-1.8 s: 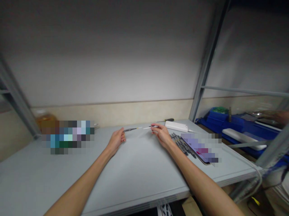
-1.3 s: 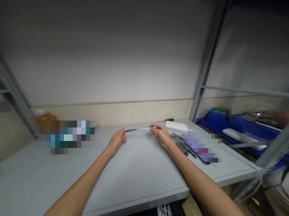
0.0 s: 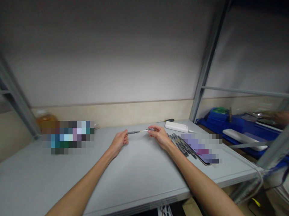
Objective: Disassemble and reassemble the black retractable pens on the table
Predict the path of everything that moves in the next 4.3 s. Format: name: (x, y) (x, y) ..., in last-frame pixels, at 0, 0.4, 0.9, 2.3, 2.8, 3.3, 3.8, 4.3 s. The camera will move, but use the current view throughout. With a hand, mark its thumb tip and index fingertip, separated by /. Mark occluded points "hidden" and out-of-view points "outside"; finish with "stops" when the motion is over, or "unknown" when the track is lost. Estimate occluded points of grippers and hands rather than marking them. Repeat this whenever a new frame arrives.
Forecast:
left hand: (129, 129)/(124, 136) (130, 130)/(127, 138) (133, 136)/(132, 137) (131, 134)/(129, 134) (131, 133)/(128, 133) (131, 133)/(130, 134) (132, 134)/(132, 134) (136, 138)/(138, 137)
right hand: (148, 131)/(148, 128) (145, 134)/(146, 131) (147, 128)/(151, 140) (148, 129)/(149, 139) (146, 133)/(147, 139) (145, 135)/(144, 134) (145, 134)/(147, 139) (149, 133)/(154, 137)

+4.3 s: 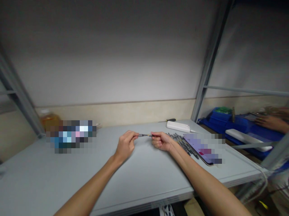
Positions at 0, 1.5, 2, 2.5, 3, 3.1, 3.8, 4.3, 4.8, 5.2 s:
black retractable pen: (145, 136) (149, 135) (150, 133) (160, 135) (162, 139) (162, 139) (162, 141) (160, 134) hidden hidden
bunch of black retractable pens: (185, 146) (185, 146) (185, 146) (185, 146) (185, 146) (185, 146) (185, 146) (185, 146) (180, 146) (175, 145)
left hand: (138, 137)/(139, 137) (146, 143)/(144, 145) (147, 144)/(145, 149) (147, 143)/(145, 148) (139, 138)/(136, 144) (138, 138)/(136, 144) (139, 140)/(137, 146) stops
right hand: (151, 132)/(156, 137) (150, 127)/(152, 133) (155, 123)/(153, 126) (161, 121)/(159, 124) (164, 122)/(167, 131) (164, 122)/(167, 130) (162, 123)/(165, 131) (159, 135)/(157, 136) (161, 140)/(167, 133) (161, 140)/(168, 134)

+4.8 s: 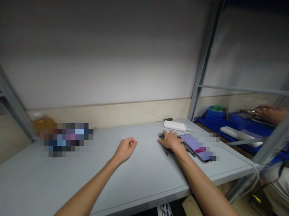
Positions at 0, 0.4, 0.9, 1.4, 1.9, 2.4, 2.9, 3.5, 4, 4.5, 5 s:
bunch of black retractable pens: (175, 145) (171, 144) (168, 144) (165, 144) (151, 133) (145, 136) (147, 137) (147, 137) (143, 142) (133, 147) (124, 149)
left hand: (137, 142)/(134, 148) (138, 142)/(135, 148) (138, 142)/(135, 148) (138, 142)/(136, 149) (150, 152)/(149, 138) (153, 147)/(152, 135) (154, 147)/(153, 136) (153, 146)/(153, 135) (149, 144)/(144, 135) (136, 149)/(134, 146) (130, 148)/(126, 145)
right hand: (158, 140)/(164, 132) (158, 139)/(165, 133) (162, 139)/(163, 132) (161, 141)/(161, 129) (147, 133)/(148, 119) (140, 135)/(144, 121) (140, 135)/(146, 122) (139, 134)/(143, 123) (139, 129)/(140, 125) (135, 132)/(138, 130) (136, 144)/(135, 139)

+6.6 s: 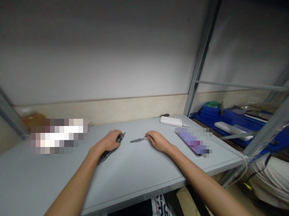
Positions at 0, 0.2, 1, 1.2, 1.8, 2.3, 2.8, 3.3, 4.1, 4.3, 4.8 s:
black retractable pen: (140, 140) (140, 140) (145, 135) (145, 135) (146, 141) (141, 134) (144, 136) (144, 133) (155, 137) stops
left hand: (119, 143)/(123, 136) (118, 144)/(121, 135) (117, 143)/(120, 135) (124, 139)/(129, 129) (141, 140)/(143, 141) (138, 135)/(138, 139) (137, 134)/(137, 139) (136, 131)/(136, 140) (147, 136)/(145, 137) (147, 136)/(145, 138) (146, 134)/(144, 145)
right hand: (148, 137)/(145, 138) (145, 141)/(144, 139) (144, 136)/(149, 138) (145, 135)/(149, 137) (146, 142)/(148, 144) (145, 136)/(147, 137) (147, 135)/(148, 138) (149, 133)/(148, 132) (161, 137)/(159, 137) (163, 137)/(160, 136) (163, 136)/(161, 134)

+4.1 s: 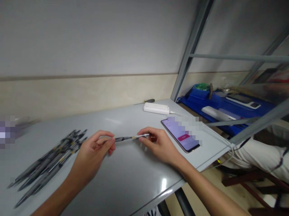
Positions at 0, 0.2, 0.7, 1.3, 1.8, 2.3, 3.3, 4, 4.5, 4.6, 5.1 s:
black retractable pen: (130, 138) (132, 137) (131, 137) (126, 130) (121, 128) (122, 131) (118, 135) (113, 134) (114, 132) (114, 131) (113, 129)
left hand: (117, 139)/(115, 140) (117, 139)/(115, 141) (115, 137)/(112, 154) (107, 137)/(106, 133) (99, 134)/(99, 130) (100, 135)/(101, 131) (102, 138)/(103, 136) (96, 135)/(97, 132) (98, 136)/(98, 134) (98, 135)/(98, 134) (97, 134)/(96, 134)
right hand: (140, 138)/(137, 137) (142, 137)/(140, 135) (142, 136)/(140, 132) (148, 130)/(145, 125) (149, 127)/(147, 127) (147, 127)/(145, 126) (129, 129)/(133, 143) (123, 131)/(130, 145) (127, 125)/(130, 137) (126, 128)/(127, 131) (125, 132)/(124, 127)

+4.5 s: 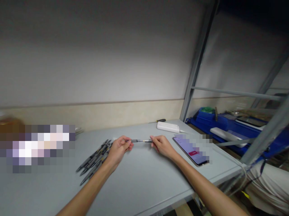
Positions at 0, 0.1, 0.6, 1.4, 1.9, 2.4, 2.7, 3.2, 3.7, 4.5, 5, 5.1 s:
black retractable pen: (142, 140) (141, 140) (141, 138) (145, 144) (143, 138) (143, 141) (146, 142) (144, 140) (162, 137) (163, 138) (166, 143) (164, 140)
left hand: (133, 141)/(131, 141) (133, 141)/(131, 141) (133, 139)/(130, 141) (134, 144)/(135, 145) (133, 141)/(132, 142) (134, 141)/(131, 144) (135, 144)/(136, 147) (133, 142)/(133, 144) (140, 149)/(141, 146) (138, 149)/(137, 154) (127, 145)/(127, 147) (122, 146)/(123, 147)
right hand: (150, 136)/(151, 146) (150, 138)/(149, 141) (149, 140)/(147, 137) (151, 139)/(152, 146) (151, 138)/(151, 137) (150, 140)/(151, 144) (152, 137)/(155, 146) (152, 138)/(154, 145) (168, 120)/(165, 125) (162, 119)/(165, 125) (158, 132)/(158, 135) (161, 136)/(160, 138)

